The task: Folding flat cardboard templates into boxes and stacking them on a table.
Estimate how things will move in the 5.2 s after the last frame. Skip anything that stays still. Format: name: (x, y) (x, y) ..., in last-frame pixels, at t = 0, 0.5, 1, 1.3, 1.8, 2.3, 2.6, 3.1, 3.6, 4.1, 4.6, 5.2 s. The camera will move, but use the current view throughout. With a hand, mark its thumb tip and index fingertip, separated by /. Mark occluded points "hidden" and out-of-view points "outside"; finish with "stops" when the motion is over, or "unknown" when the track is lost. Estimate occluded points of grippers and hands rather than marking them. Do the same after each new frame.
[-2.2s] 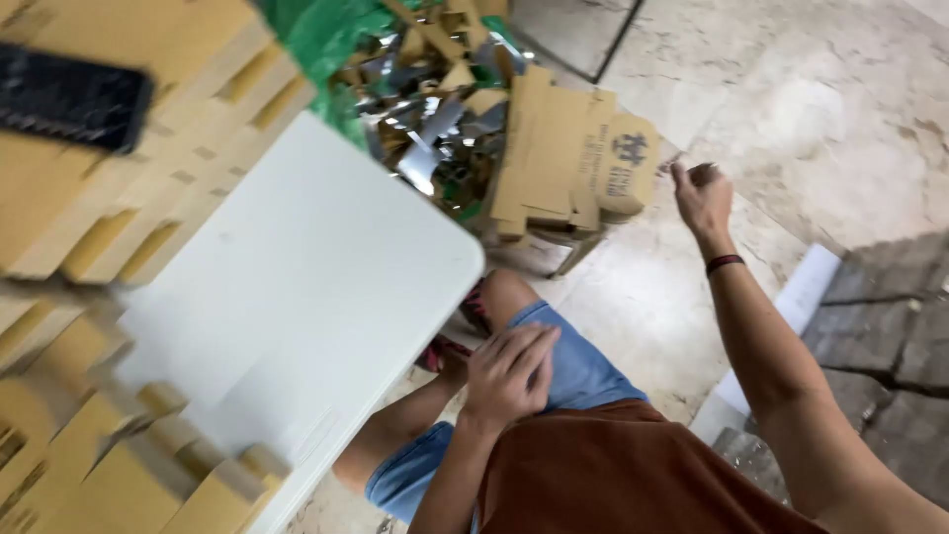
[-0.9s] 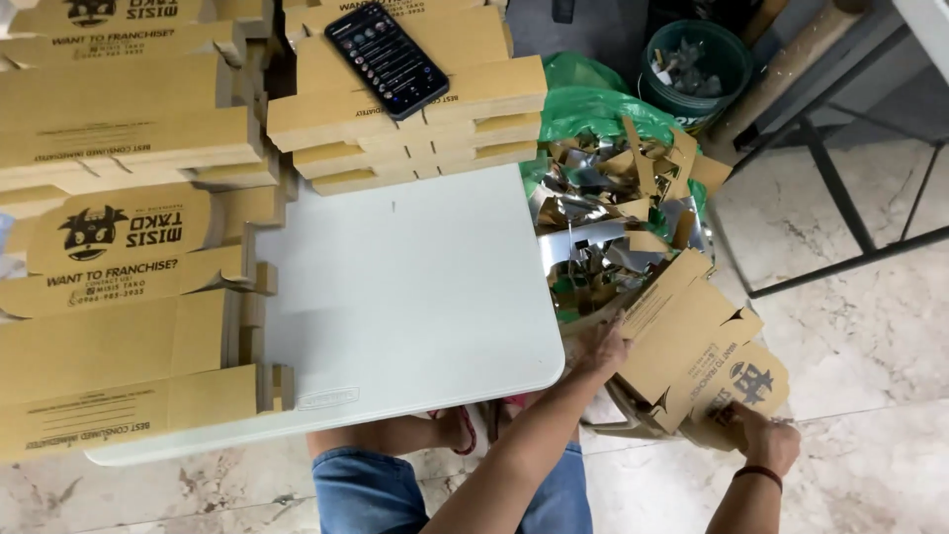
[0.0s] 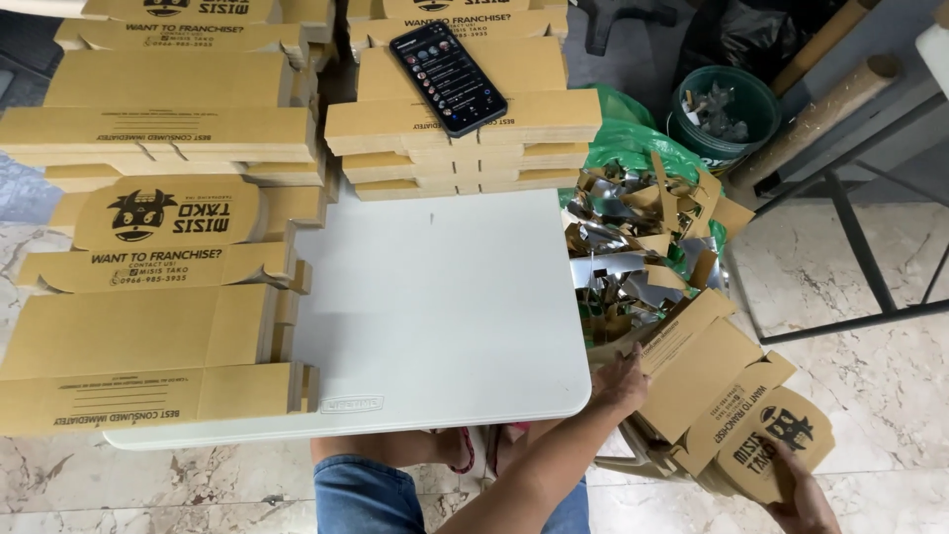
bundle of flat brown cardboard box templates: (722, 393) (802, 407) (764, 409) (577, 411) (529, 355) (548, 329) (544, 323) (534, 376) outside outside outside outside
left hand: (652, 376)/(636, 341) (668, 443)/(676, 402) (510, 463)/(469, 403) (450, 399)/(367, 293) (453, 351)/(439, 331) (459, 353)/(430, 356) (458, 353)/(435, 353) (453, 361)/(437, 349) (281, 516)/(330, 431) (440, 530)/outside outside/(365, 507) outside
right hand: (774, 440)/(763, 439) (902, 454)/(893, 426) (930, 420)/outside (616, 381)/(675, 341) (676, 290)/(645, 248) outside/(872, 323) (638, 299)/(580, 201) (515, 362)/(551, 330) outside outside (516, 516)/(532, 524) outside

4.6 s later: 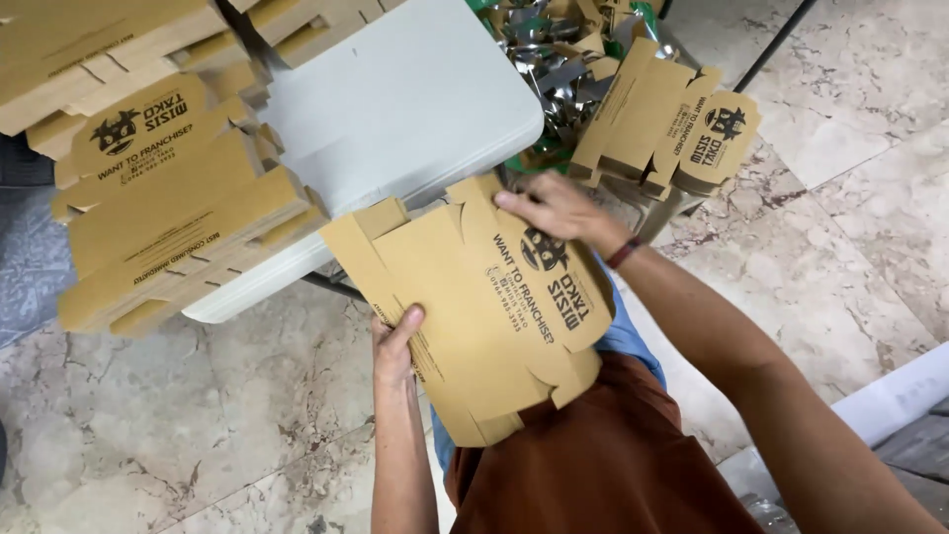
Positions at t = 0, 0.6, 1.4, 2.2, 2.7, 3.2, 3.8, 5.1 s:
bundle of flat brown cardboard box templates: (482, 304) (447, 333) (433, 343) (443, 335) stops
left hand: (412, 305)/(400, 276) (345, 366)/(331, 303) (358, 327)/(393, 313) (365, 300)/(377, 332) (358, 292)/(375, 322) (329, 312)/(358, 348) (321, 330)/(356, 369) (319, 339)/(347, 377)
right hand: (506, 201)/(531, 223) (443, 276)/(493, 264) (414, 329)/(460, 301) (423, 330)/(461, 283) (415, 334)/(446, 299) (541, 316)/(510, 295) (512, 321)/(490, 321) (504, 319)/(475, 298)

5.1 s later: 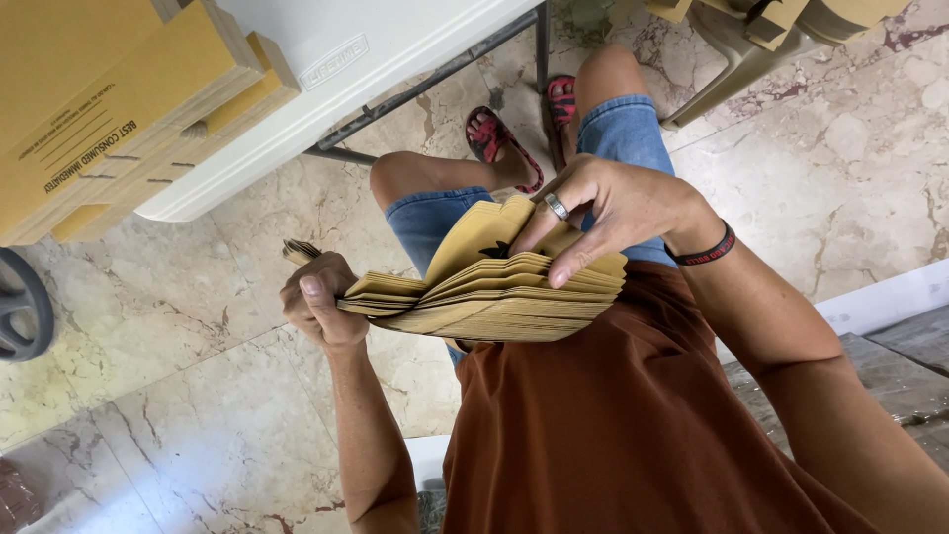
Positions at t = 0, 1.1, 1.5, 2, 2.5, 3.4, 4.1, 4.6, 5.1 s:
bundle of flat brown cardboard box templates: (467, 289) (445, 295) (443, 276) (442, 270) (440, 282) (438, 286) (434, 288) (439, 283) (441, 274)
left hand: (305, 281)/(348, 313) (315, 249)/(334, 288) (331, 245)/(356, 277) (319, 247)/(344, 278) (294, 311)/(347, 322) (288, 321)/(341, 327) (295, 296)/(340, 317) (299, 295)/(342, 315) (302, 286)/(341, 309)
right hand: (549, 282)/(510, 250) (542, 279)/(513, 238) (532, 250)/(508, 222) (535, 236)/(506, 208) (527, 293)/(486, 257) (532, 292)/(487, 257) (535, 325)/(485, 267) (538, 306)/(489, 259) (521, 282)/(472, 246)

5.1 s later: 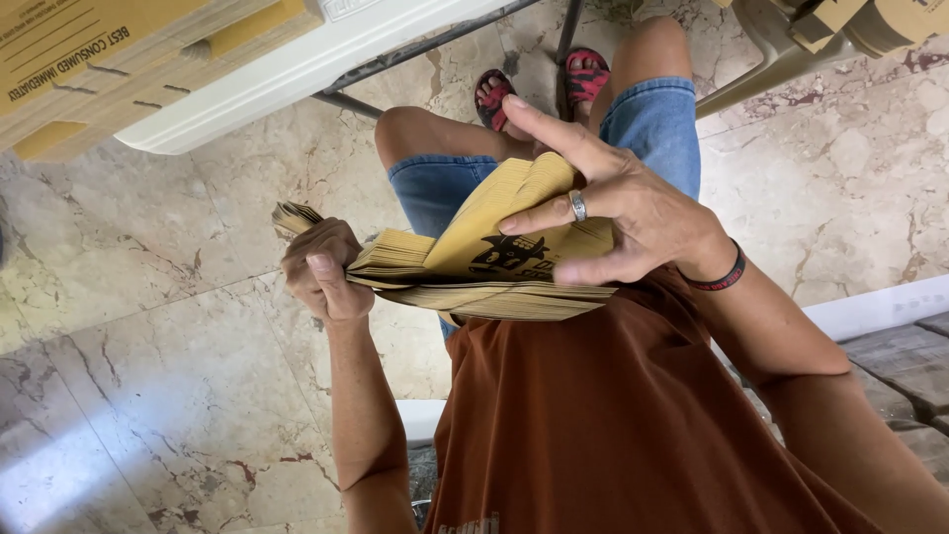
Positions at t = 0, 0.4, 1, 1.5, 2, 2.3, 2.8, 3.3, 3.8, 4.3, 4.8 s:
left hand: (317, 251)/(350, 277) (317, 253)/(349, 279) (317, 251)/(349, 278) (320, 247)/(347, 278) (324, 248)/(349, 277) (323, 250)/(350, 277) (329, 227)/(347, 264) (329, 240)/(348, 271) stops
right hand: (555, 274)/(507, 230) (557, 299)/(509, 227) (548, 276)/(510, 220) (546, 320)/(497, 226) (543, 298)/(501, 227) (522, 238)/(502, 212) (528, 308)/(490, 223) (535, 290)/(495, 224) (517, 240)/(476, 223) (524, 305)/(481, 225) (523, 282)/(487, 222)

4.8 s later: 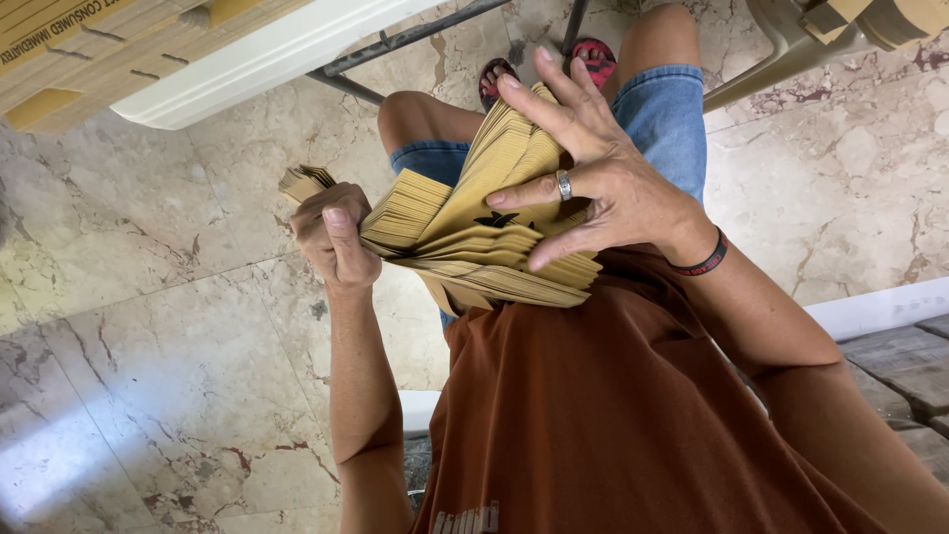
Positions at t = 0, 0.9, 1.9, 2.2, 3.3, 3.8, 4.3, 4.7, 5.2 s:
left hand: (332, 209)/(347, 247) (337, 207)/(348, 245) (341, 212)/(356, 246) (343, 213)/(352, 246) (348, 234)/(357, 259) (348, 228)/(358, 256) stops
right hand: (524, 265)/(490, 202) (519, 290)/(476, 211) (530, 224)/(467, 221) (512, 310)/(464, 226) (526, 299)/(476, 237) (503, 235)/(488, 198) (512, 319)/(461, 233) (517, 306)/(467, 237) (516, 295)/(469, 236)

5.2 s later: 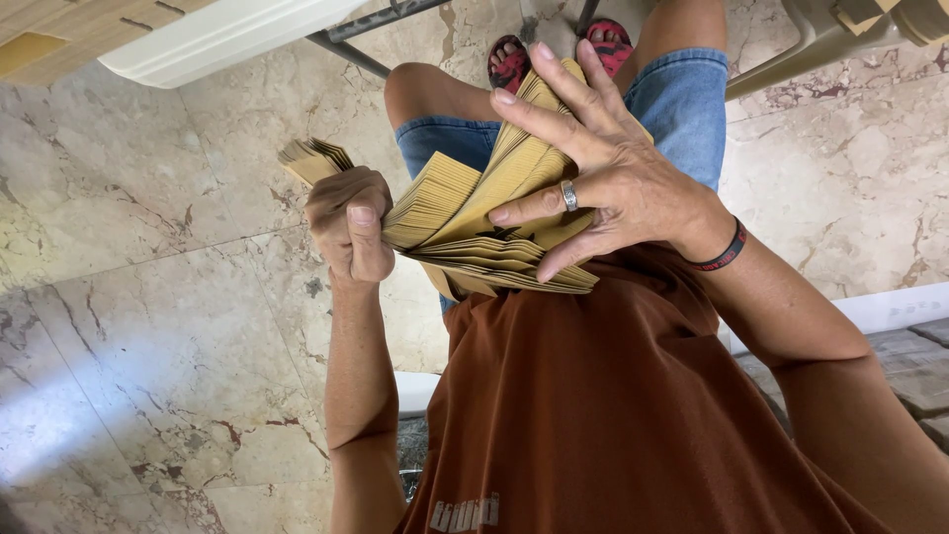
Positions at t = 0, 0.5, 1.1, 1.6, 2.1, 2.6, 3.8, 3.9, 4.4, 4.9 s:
bundle of flat brown cardboard box templates: (474, 212) (474, 218) (474, 214) (476, 213) (465, 222) (462, 223) (478, 226) (488, 215) (529, 145) (611, 84)
left hand: (360, 201)/(365, 234) (361, 199)/(367, 231) (361, 197)/(366, 229) (363, 197)/(367, 230) (382, 184)/(381, 211) (401, 154)/(414, 184) (366, 243)/(308, 200) (416, 227)/(404, 188) (248, 296)/(291, 183) (478, 171)/(457, 123)
right hand: (533, 283)/(486, 218) (520, 229)/(488, 225) (529, 299)/(484, 224) (528, 285)/(491, 223) (527, 221)/(513, 202) (537, 208)/(534, 146) (431, 162)/(460, 139) (422, 181)/(465, 159) (563, 119)/(530, 45) (710, 49)/outside

